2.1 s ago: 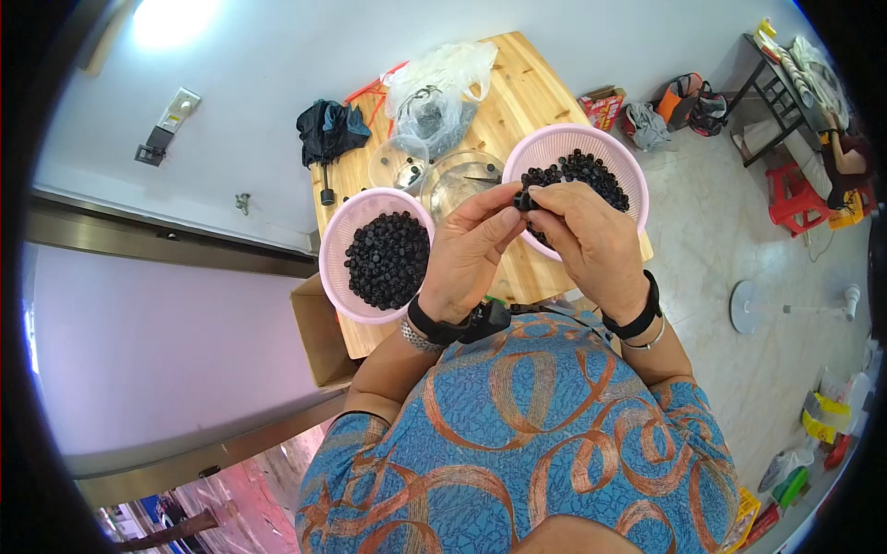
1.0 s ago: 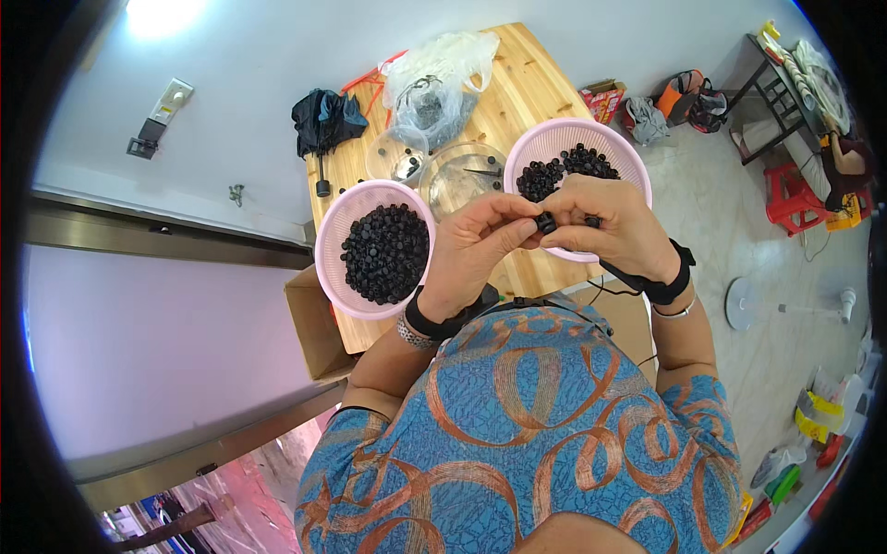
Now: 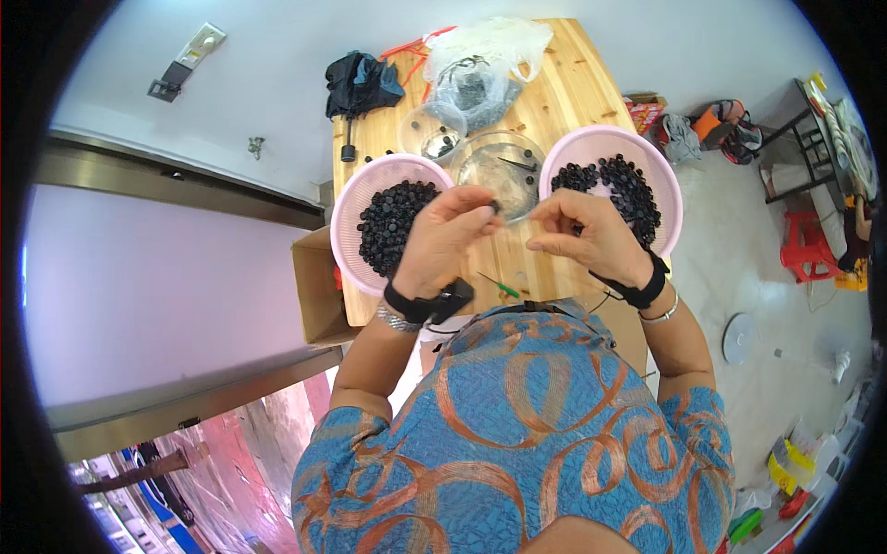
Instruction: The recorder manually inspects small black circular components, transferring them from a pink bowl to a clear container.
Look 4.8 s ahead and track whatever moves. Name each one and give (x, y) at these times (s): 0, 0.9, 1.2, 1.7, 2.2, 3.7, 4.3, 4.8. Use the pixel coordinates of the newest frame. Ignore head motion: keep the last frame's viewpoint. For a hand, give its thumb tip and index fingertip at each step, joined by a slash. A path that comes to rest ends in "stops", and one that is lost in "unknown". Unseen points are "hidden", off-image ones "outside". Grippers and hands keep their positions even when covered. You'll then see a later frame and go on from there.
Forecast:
small black round cap: hidden hidden hidden hidden (429, 133) (463, 175) (485, 153) (480, 152)
left hand: (483, 215)/(492, 200) (446, 139)/(453, 135) (445, 143)/(443, 140) (444, 141)/(439, 135) (424, 138)/(429, 129) (465, 183)/(459, 174) (484, 162)/(477, 152) (481, 159)/(471, 152)
right hand: (537, 245)/(542, 225) (561, 256)/(566, 247) (561, 253)/(566, 244) (521, 197)/(530, 192) (497, 181)/(500, 183) (504, 155)/(498, 148) (499, 149)/(494, 146) (498, 157)/(493, 150)

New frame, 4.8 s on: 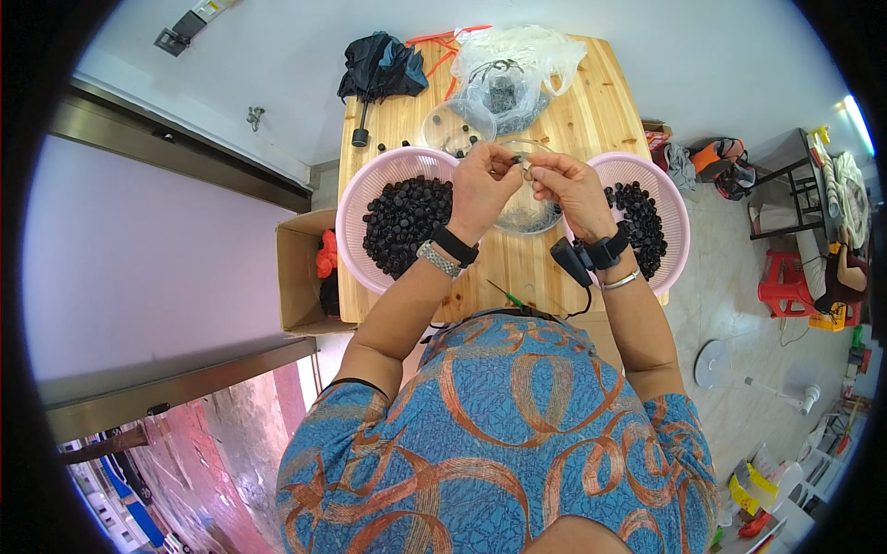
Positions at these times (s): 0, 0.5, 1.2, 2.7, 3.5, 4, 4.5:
small black round cap: (518, 161) (532, 173) (567, 189) (596, 222) (591, 230) (634, 225) (638, 237)
left hand: (518, 168)/(509, 158) (534, 183)/(526, 172) (558, 202)/(562, 182) (585, 228)/(593, 213) (584, 235)/(590, 218) (624, 234)/(633, 216) (624, 241)/(637, 224)
right hand: (539, 169)/(533, 161) (545, 173)/(542, 165) (591, 183)/(585, 175) (645, 257)/(648, 252) (621, 241)/(618, 234) (641, 250)/(650, 228) (649, 248)/(653, 226)

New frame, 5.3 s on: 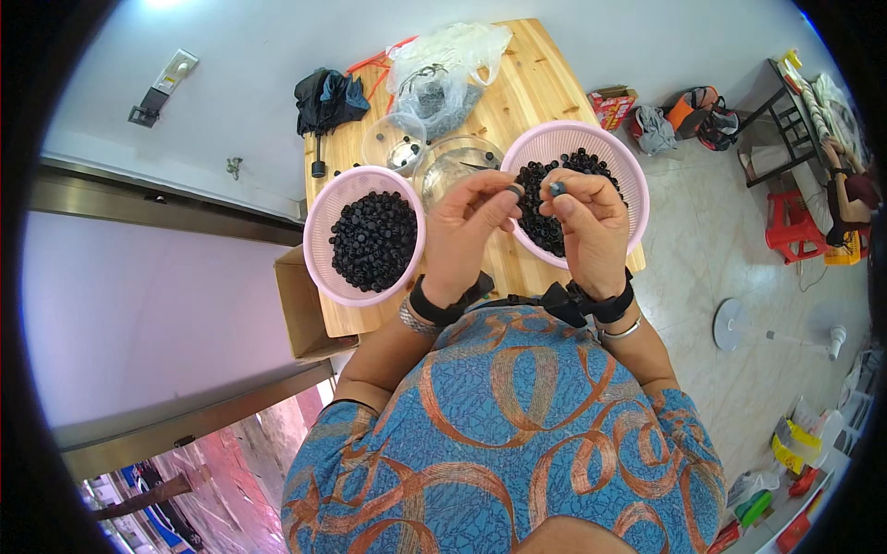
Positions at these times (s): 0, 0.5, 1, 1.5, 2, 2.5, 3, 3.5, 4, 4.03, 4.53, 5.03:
small black round cap: (557, 188) (580, 184) (560, 191) (552, 185) (538, 194) (543, 199) (552, 201) (532, 200) (538, 207) (538, 207) (543, 212) (542, 217)
black cylindrical plastic housing: (517, 190) (498, 180) (495, 173) (501, 171) (517, 190) (530, 202) (520, 194) (515, 195) (524, 201) (524, 201) (536, 210) (538, 216)
left hand: (508, 200)/(510, 179) (491, 189)/(491, 170) (484, 184)/(485, 162) (485, 182)/(499, 158) (497, 198)/(511, 175) (513, 209)/(523, 185) (506, 207)/(519, 182) (495, 202)/(516, 180) (506, 210)/(524, 186) (506, 210)/(523, 187) (517, 216)/(535, 191) (521, 221)/(537, 199)
right hand: (560, 202)/(564, 184) (586, 197)/(579, 167) (565, 203)/(563, 179) (552, 199)/(555, 174) (542, 209)/(542, 185) (546, 217)/(548, 190) (548, 217)/(555, 193) (533, 218)/(546, 200) (541, 226)/(554, 209) (542, 226)/(554, 210) (551, 230)/(565, 217) (555, 233)/(561, 222)

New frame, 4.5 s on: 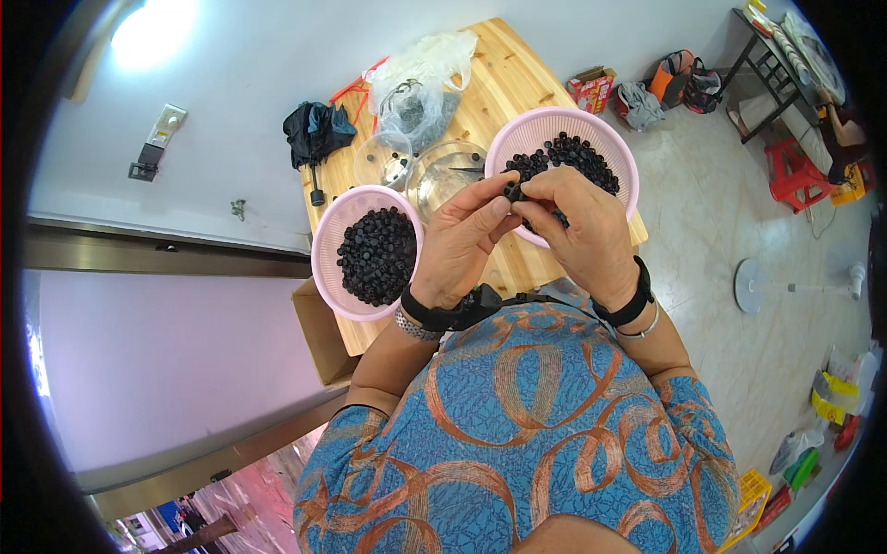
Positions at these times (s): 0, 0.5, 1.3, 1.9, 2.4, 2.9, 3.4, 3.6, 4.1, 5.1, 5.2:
small black round cap: (518, 193) (518, 198) (524, 245) (519, 230) (490, 233) (482, 232) (483, 238) (481, 214) hidden hidden hidden
black cylindrical plastic housing: (511, 193) (514, 198) (521, 245) (514, 231) (487, 234) (478, 233) (479, 238) (477, 215) hidden hidden hidden
left hand: (496, 201)/(509, 176) (500, 206)/(513, 183) (507, 244)/(526, 232) (499, 228)/(522, 223) (477, 239)/(501, 227) (461, 232)/(496, 220) (458, 238)/(499, 222) (449, 217)/(491, 211) (458, 200)/(489, 211) (492, 235)/(518, 239) (490, 233)/(516, 236)
right hand: (528, 208)/(537, 192) (532, 210)/(535, 198) (530, 267)/(524, 233) (521, 252)/(520, 223) (492, 253)/(501, 222) (484, 252)/(466, 219) (483, 257)/(465, 225) (482, 238)/(468, 206) (481, 233)/(471, 200) (505, 252)/(499, 231) (505, 250)/(497, 229)

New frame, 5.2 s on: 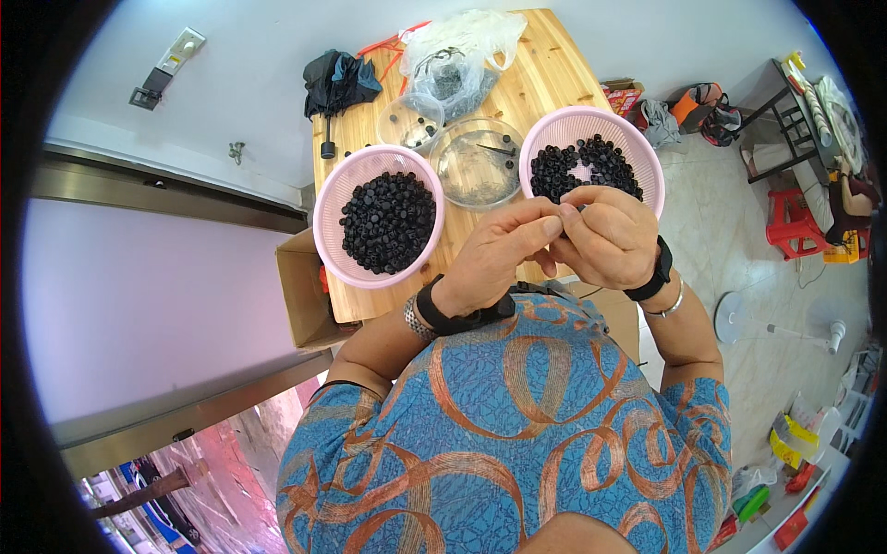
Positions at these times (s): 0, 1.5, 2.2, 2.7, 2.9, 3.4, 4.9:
small black round cap: hidden (428, 201) (441, 215) (461, 210) (469, 212) (459, 177) (433, 176)
black cylindrical plastic housing: hidden (427, 203) (441, 216) (461, 211) (469, 213) (459, 178) (430, 178)
green-handled pick tool: hidden (482, 269) (490, 223) (457, 212) (461, 212) (466, 187) (484, 245)
left hand: (552, 219)/(574, 227) (418, 203)/(437, 194) (429, 223)/(444, 200) (463, 222)/(465, 201) (469, 223)/(471, 204) (456, 188)/(460, 171) (434, 192)/(428, 167)
right hand: (560, 239)/(566, 218) (487, 259)/(491, 249) (515, 230)/(505, 222) (516, 228)/(504, 210) (525, 232)/(505, 214) (498, 206)/(492, 189) (500, 253)/(498, 250)

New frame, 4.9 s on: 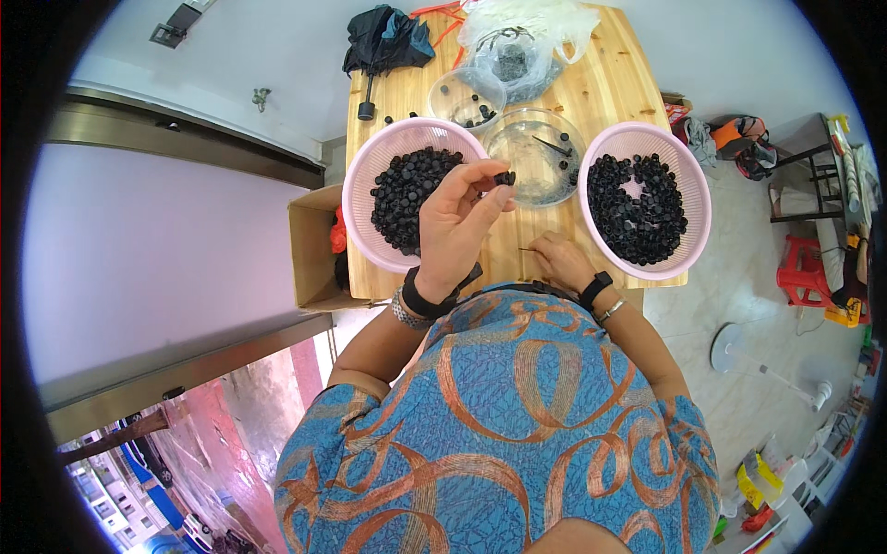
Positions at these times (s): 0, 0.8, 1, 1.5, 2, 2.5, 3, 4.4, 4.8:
small black round cap: (507, 177) hidden hidden hidden (537, 223) (553, 232) (555, 234) (577, 216) (604, 217)
black cylindrical plastic housing: (503, 179) hidden hidden hidden (534, 224) (551, 233) (554, 235) (558, 219) (564, 219)
left hand: (505, 195)/(503, 166) (536, 238)/(542, 214) (524, 219)/(538, 211) (533, 204)/(538, 207) (525, 192)/(531, 194) (535, 202)/(547, 257) (544, 207)/(548, 258) (567, 231)/(563, 205) (576, 235)/(570, 205)
right hand: (537, 255)/(536, 251) (534, 232)/(554, 231) (533, 229)/(553, 227) (537, 220)/(558, 224) (527, 246)/(546, 212) (535, 241)/(564, 228) (558, 211)/(564, 220) (589, 227)/(579, 203) (622, 218)/(598, 207)

